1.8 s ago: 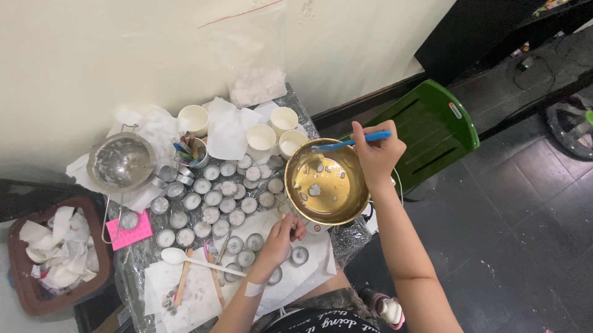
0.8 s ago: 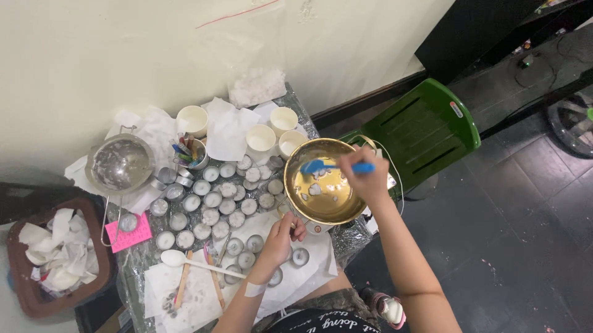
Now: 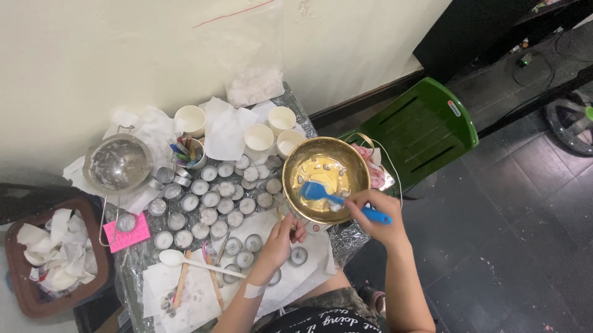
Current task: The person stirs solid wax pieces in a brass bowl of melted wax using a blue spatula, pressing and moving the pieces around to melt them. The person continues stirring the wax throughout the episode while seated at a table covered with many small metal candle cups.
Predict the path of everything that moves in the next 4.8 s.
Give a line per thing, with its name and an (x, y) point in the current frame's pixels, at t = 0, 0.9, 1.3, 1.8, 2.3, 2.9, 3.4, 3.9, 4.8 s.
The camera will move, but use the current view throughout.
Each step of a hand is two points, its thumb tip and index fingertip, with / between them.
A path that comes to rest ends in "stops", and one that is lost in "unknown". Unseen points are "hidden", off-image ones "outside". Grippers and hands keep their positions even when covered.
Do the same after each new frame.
blue spatula: (344, 203) (372, 205) (347, 209) (347, 185) (368, 202) (347, 190) (369, 210) (343, 196) (358, 200)
right hand: (352, 201)/(360, 206) (376, 191)/(373, 199) (351, 195)/(352, 202) (352, 185)/(355, 189) (374, 186)/(370, 195) (353, 188)/(354, 193) (375, 190)/(368, 201) (352, 190)/(356, 194) (358, 189)/(362, 196)

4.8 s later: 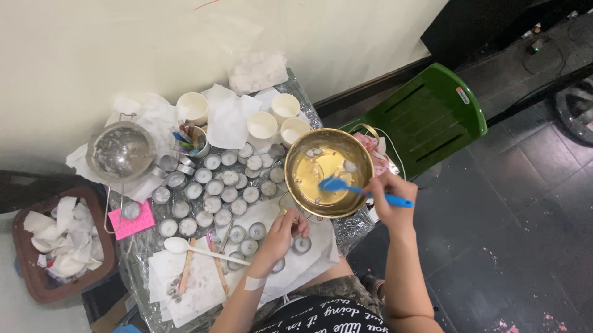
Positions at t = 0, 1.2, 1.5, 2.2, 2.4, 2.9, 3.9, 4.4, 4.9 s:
blue spatula: (364, 192) (398, 189) (403, 191) (389, 176) (385, 183) (366, 167) (359, 198) (341, 199) (339, 183)
left hand: (292, 208)/(299, 231) (285, 209)/(300, 218) (286, 211)/(300, 224) (288, 217)/(303, 228) (288, 218)/(305, 227) (302, 215)/(306, 231) (304, 212)/(310, 231) (298, 208)/(296, 234) (300, 210)/(297, 236)
right hand: (365, 181)/(368, 188) (417, 188)/(415, 192) (419, 192)/(419, 196) (395, 163)/(391, 169) (391, 164)/(387, 175) (353, 165)/(367, 161) (361, 184)/(366, 194) (354, 193)/(339, 202) (353, 176)/(337, 186)

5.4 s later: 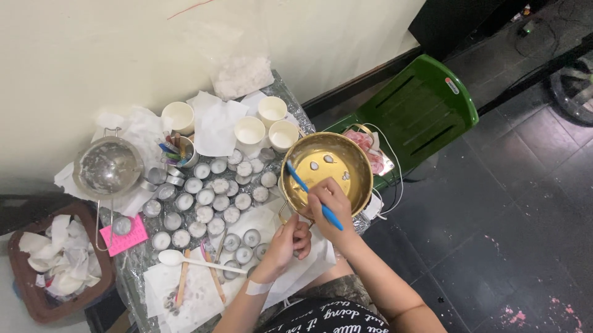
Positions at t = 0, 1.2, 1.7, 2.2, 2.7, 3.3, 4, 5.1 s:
blue spatula: (312, 195) (368, 161) (338, 151) (343, 181) (350, 184) (354, 202) (349, 205) (369, 204)
right hand: (313, 195)/(310, 197) (366, 157)/(367, 156) (338, 149)/(337, 147) (346, 184)/(346, 181) (349, 188)/(350, 186) (358, 188)/(354, 195) (351, 192)/(348, 199) (371, 186)/(364, 197)

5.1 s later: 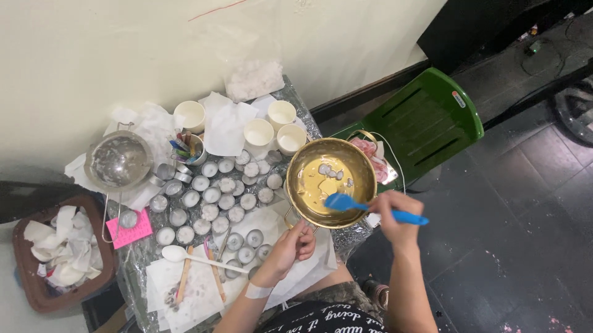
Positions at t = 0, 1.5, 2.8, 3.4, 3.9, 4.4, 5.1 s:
blue spatula: (374, 210) (337, 166) (342, 196) (348, 182) (354, 177) (346, 172) (345, 167)
right hand: (377, 193)/(369, 203) (326, 145)/(335, 157) (335, 191)/(347, 194) (350, 166)/(348, 178) (360, 158)/(352, 173) (347, 153)/(344, 164) (347, 146)/(344, 161)

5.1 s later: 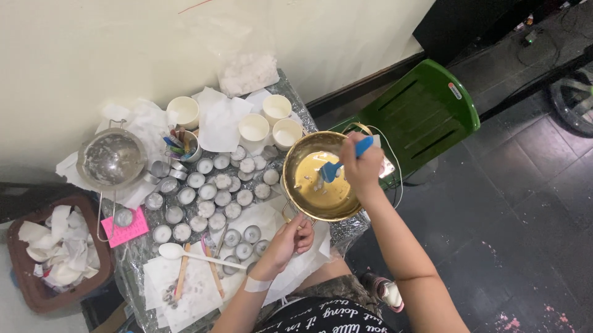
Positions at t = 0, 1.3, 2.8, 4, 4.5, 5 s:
blue spatula: (346, 159) (350, 163) (373, 150) (370, 166) (363, 165) (359, 156)
right hand: (348, 137)/(345, 153) (353, 140)/(348, 154) (383, 133)/(387, 136) (369, 146)/(374, 155) (359, 147)/(368, 154) (357, 134)/(361, 145)

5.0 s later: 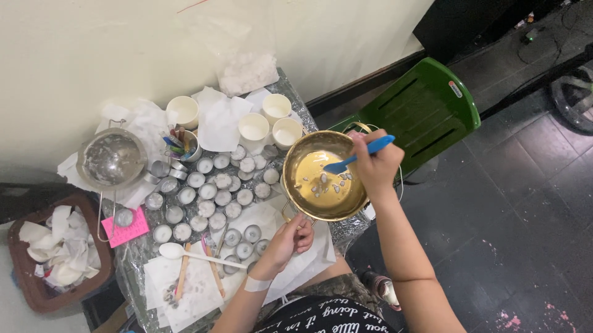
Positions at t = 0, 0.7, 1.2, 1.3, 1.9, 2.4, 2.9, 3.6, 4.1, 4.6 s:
blue spatula: (358, 156) (340, 164) (319, 160) (320, 163) (366, 165) (375, 171) (349, 169) (377, 171) (350, 179) (370, 187)
right hand: (356, 134)/(360, 145) (331, 147)/(342, 153) (305, 146)/(320, 152) (307, 151)/(320, 155) (374, 149)/(367, 159) (392, 150)/(379, 165) (355, 157)/(352, 165) (392, 151)/(382, 166) (357, 167)/(356, 175) (386, 163)/(378, 179)

